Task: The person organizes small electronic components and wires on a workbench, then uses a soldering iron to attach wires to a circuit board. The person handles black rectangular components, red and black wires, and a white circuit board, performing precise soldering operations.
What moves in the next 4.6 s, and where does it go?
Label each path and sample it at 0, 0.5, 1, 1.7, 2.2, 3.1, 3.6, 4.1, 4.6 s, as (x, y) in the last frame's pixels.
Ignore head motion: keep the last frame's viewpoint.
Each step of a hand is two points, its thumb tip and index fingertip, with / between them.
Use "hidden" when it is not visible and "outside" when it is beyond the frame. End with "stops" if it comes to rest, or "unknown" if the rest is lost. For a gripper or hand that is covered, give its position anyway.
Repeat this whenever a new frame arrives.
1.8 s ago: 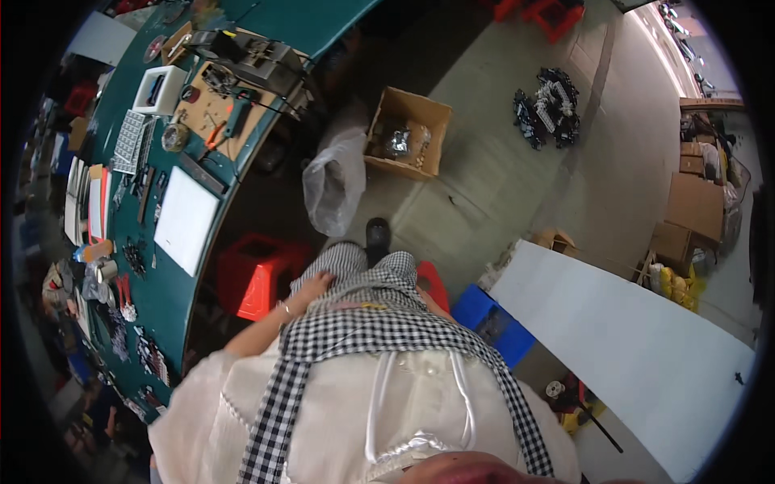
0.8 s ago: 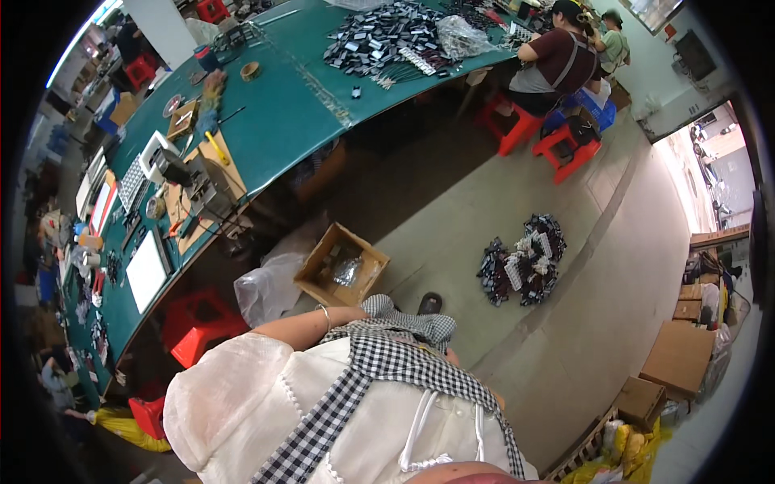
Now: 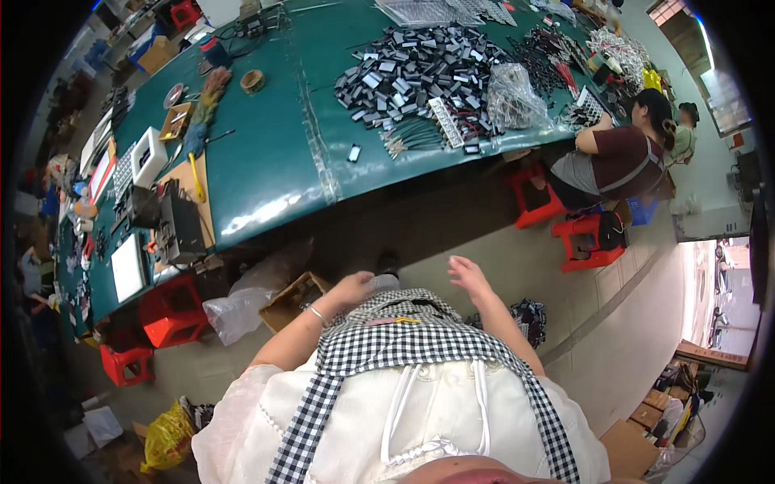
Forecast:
bunch of black rectangular components: hidden hidden hidden (437, 81) (434, 81) (429, 77) (429, 70) (414, 59) (355, 83)
left hand: (374, 288)/(372, 275) (418, 105)/(398, 100) (421, 58)/(391, 69) (429, 64)/(403, 67) (422, 70)/(404, 71) (421, 72)/(408, 74) (424, 63)/(410, 64) (413, 52)/(393, 51) (345, 76)/(323, 82)
right hand: (451, 260)/(452, 257) (494, 93)/(482, 100) (466, 58)/(464, 73) (445, 63)/(444, 71) (442, 56)/(436, 71) (439, 56)/(432, 69) (441, 54)/(432, 67) (431, 42)/(413, 56) (363, 61)/(351, 79)

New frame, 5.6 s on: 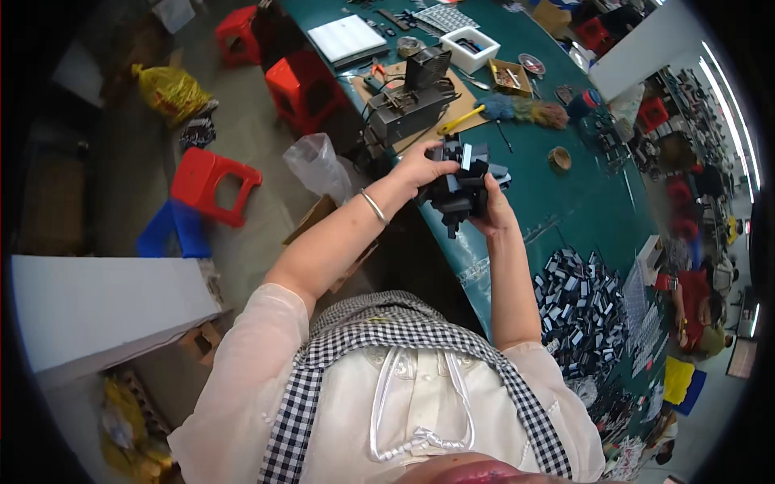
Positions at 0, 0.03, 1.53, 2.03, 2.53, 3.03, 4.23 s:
bunch of black rectangular components: (463, 181) (459, 180) (222, 153) (224, 118) (259, 50) (324, 15) (404, 17)
left hand: (460, 170)/(449, 149) (456, 164)/(444, 144) (210, 147)/(215, 139) (212, 109)/(217, 106) (252, 43)/(258, 40) (323, 6)/(332, 7) (411, 13)/(415, 11)
right hand: (490, 176)/(462, 174) (485, 170)/(458, 168) (215, 136)/(223, 147) (220, 98)/(222, 113) (259, 35)/(260, 47) (326, 0)/(326, 10) (400, 9)/(421, 11)

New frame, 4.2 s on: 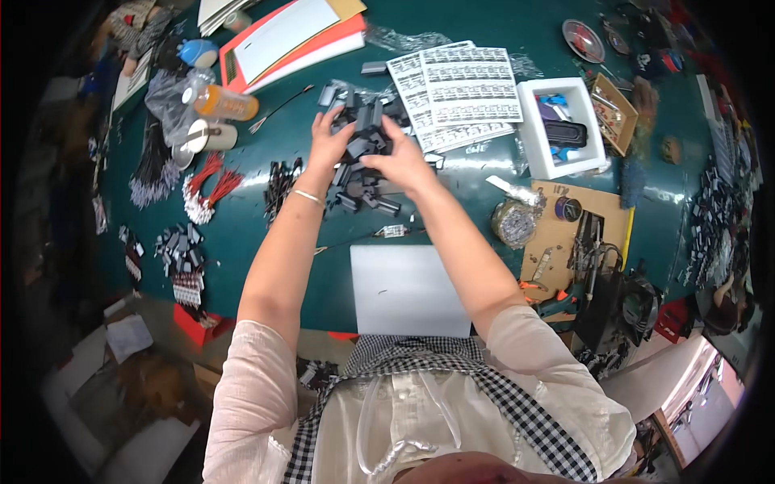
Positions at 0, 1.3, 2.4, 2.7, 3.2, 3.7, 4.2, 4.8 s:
red plastic stool: (405, 392) (405, 392) (425, 390) (436, 395) hidden hidden hidden hidden
left hand: (354, 126)/(342, 108) (319, 318)/(328, 305) (313, 309)/(320, 304) (311, 298)/(317, 293) (313, 313)/(327, 297) (323, 317)/(332, 300) (328, 317)/(337, 300) (332, 320)/(336, 308)
right hand: (364, 161)/(379, 114) (382, 331)/(386, 328) (401, 320)/(405, 317) (422, 303)/(428, 300) (435, 301)/(440, 296) (452, 309)/(458, 303) (447, 318)/(454, 312) (454, 365)/(456, 353)

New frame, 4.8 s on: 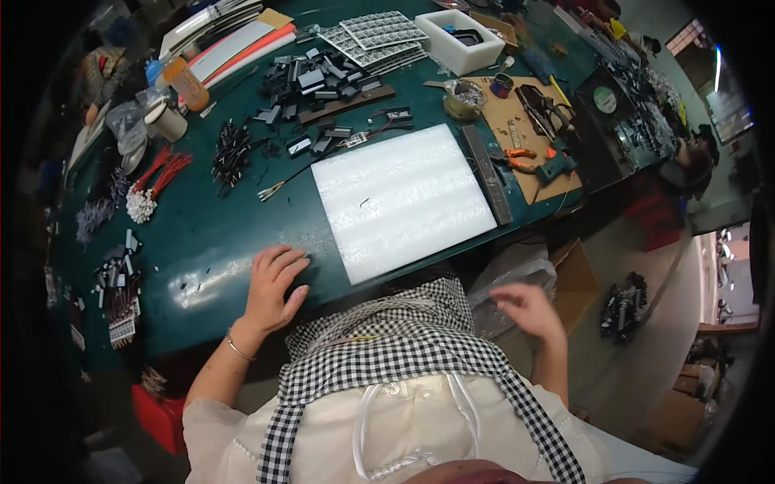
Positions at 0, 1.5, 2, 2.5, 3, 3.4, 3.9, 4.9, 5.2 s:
white circuit board panel: (383, 30) (381, 38) (408, 28) (345, 194) (381, 203) (386, 207) (376, 193) (403, 193) (400, 198)
dark flat metal bar: (487, 174) (487, 174) (487, 174) (487, 174) (487, 174) (482, 161) (490, 162) (449, 159) (411, 171)
white foam pad: (403, 201) (403, 201) (403, 201) (403, 201) (403, 201) (403, 201) (403, 201) (429, 175) (438, 146)
left hand: (308, 293)/(308, 264) (390, 258)/(404, 238) (397, 262)/(411, 246) (322, 191)/(314, 178) (362, 225)/(329, 184) (367, 232)/(345, 190) (351, 218)/(335, 180) (386, 219)/(369, 180) (373, 233)/(372, 206)
right hand: (501, 309)/(493, 292) (390, 42)/(407, 19) (433, 11)/outside (418, 259)/(409, 230) (434, 220)/(437, 196) (485, 178)/(495, 162) (495, 175)/(500, 167) (463, 184)/(470, 166) (427, 198)/(435, 176)

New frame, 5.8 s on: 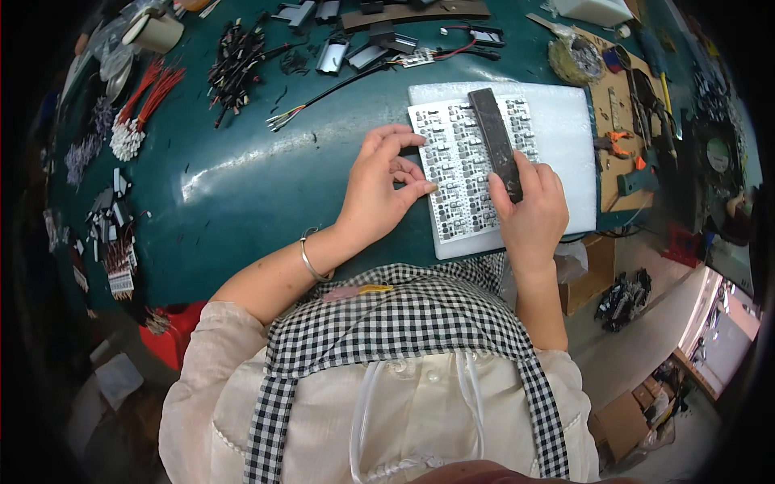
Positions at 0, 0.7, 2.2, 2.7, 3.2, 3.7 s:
black cable with colored wire ends: hidden hidden (456, 186) (464, 191) (465, 202) (466, 190)
left hand: (430, 185)/(426, 150) (260, 53)/(247, 35) (433, 184)/(462, 154) (447, 198)/(460, 171) (458, 212)/(459, 201) (461, 200)/(455, 197)
right hand: (499, 180)/(519, 155) (538, 183)/(549, 161) (453, 196)/(462, 164) (480, 202)/(485, 167) (483, 191)/(482, 186) (482, 181)/(476, 182)

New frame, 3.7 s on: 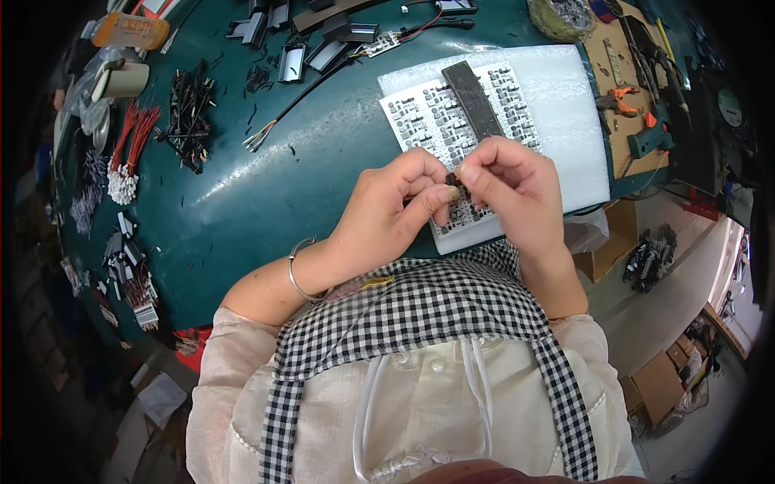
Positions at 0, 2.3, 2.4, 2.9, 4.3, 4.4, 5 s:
black cable with colored wire ends: (452, 180) (439, 191) (439, 192) (438, 193) (415, 176) (413, 178) (410, 185)
left hand: (448, 192)/(442, 190) (440, 205)/(441, 180) (436, 204)/(438, 182) (433, 202)/(435, 183) (419, 179)/(420, 171) (424, 179)/(421, 174) (421, 185)/(411, 179)
right hand: (467, 169)/(461, 170) (463, 188)/(461, 179) (461, 188)/(459, 180) (454, 190)/(452, 182) (441, 186)/(438, 183) (458, 178)/(456, 172) (435, 165)/(425, 181)

